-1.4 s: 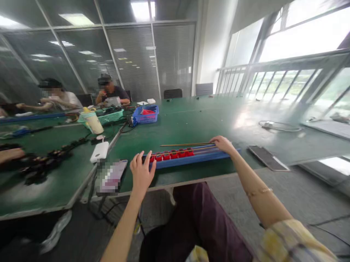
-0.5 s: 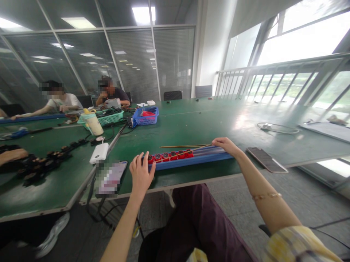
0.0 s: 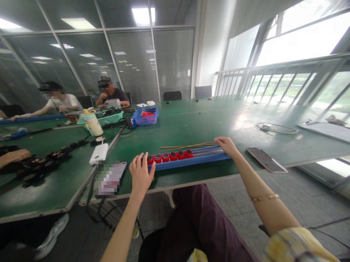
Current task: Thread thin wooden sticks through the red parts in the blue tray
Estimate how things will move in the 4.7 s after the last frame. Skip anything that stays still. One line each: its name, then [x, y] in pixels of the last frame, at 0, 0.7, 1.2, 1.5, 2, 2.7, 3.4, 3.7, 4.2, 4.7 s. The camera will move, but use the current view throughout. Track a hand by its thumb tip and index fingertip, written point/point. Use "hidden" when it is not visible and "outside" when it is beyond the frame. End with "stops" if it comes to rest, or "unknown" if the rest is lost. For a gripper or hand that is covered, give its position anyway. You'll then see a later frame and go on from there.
right hand: [215, 140]/[214, 144] [209, 145]/[211, 145] [208, 146]/[209, 146] [208, 146]/[208, 144] [207, 146]/[206, 146] stops

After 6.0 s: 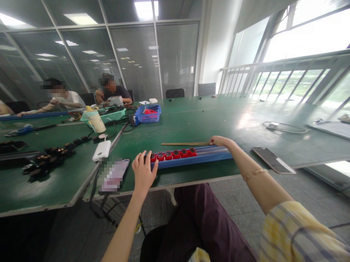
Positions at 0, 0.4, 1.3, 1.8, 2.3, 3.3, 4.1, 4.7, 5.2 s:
thin wooden stick: [188, 143] [185, 143] [183, 149] stops
thin wooden stick: [187, 144] [185, 144] [182, 146] [182, 147] stops
left hand: [156, 162]/[151, 152] [157, 162]/[151, 152] [156, 162]/[144, 150] [157, 161]/[151, 152] [156, 162]/[153, 156] [155, 162]/[153, 156] [155, 162]/[152, 158] [154, 162]/[151, 156] [155, 162]/[152, 154]

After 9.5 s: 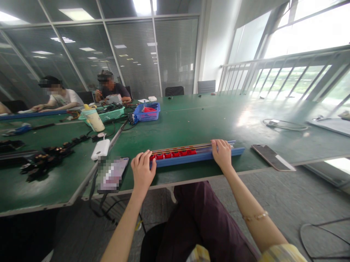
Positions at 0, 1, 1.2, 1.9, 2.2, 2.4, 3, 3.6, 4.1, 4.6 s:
thin wooden stick: [182, 146] [182, 146] [182, 146] [182, 146] [183, 146] [183, 145] [188, 143] [194, 144] [196, 141] [190, 138]
right hand: [213, 142]/[211, 143] [213, 142]/[211, 143] [213, 142]/[211, 143] [215, 142]/[211, 141] [216, 142]/[212, 143] [217, 143]/[213, 144] [223, 141]/[219, 144] [223, 141]/[219, 144] [225, 136]/[221, 137] [212, 135]/[211, 138]

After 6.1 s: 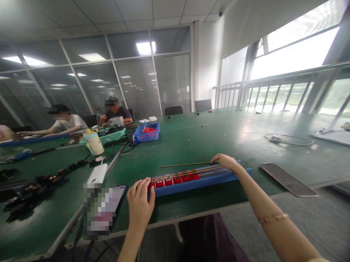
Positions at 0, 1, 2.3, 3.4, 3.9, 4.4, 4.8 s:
thin wooden stick: [184, 172] [184, 172] [194, 162] [187, 166] stops
right hand: [219, 161]/[212, 164] [214, 165]/[213, 166] [214, 156]/[215, 159] [220, 163]/[213, 166] stops

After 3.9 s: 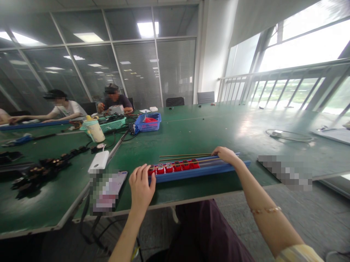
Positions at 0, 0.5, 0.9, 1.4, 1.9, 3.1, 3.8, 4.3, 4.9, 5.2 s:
thin wooden stick: [183, 163] [183, 163] [183, 163] [183, 163] [185, 163] [190, 143] [189, 154] stops
right hand: [218, 154]/[212, 157] [218, 154]/[212, 156] [219, 154]/[212, 156] [217, 148]/[213, 147] [215, 155]/[212, 155] [218, 146]/[217, 150] [213, 151]/[215, 154] [212, 154]/[213, 154] stops

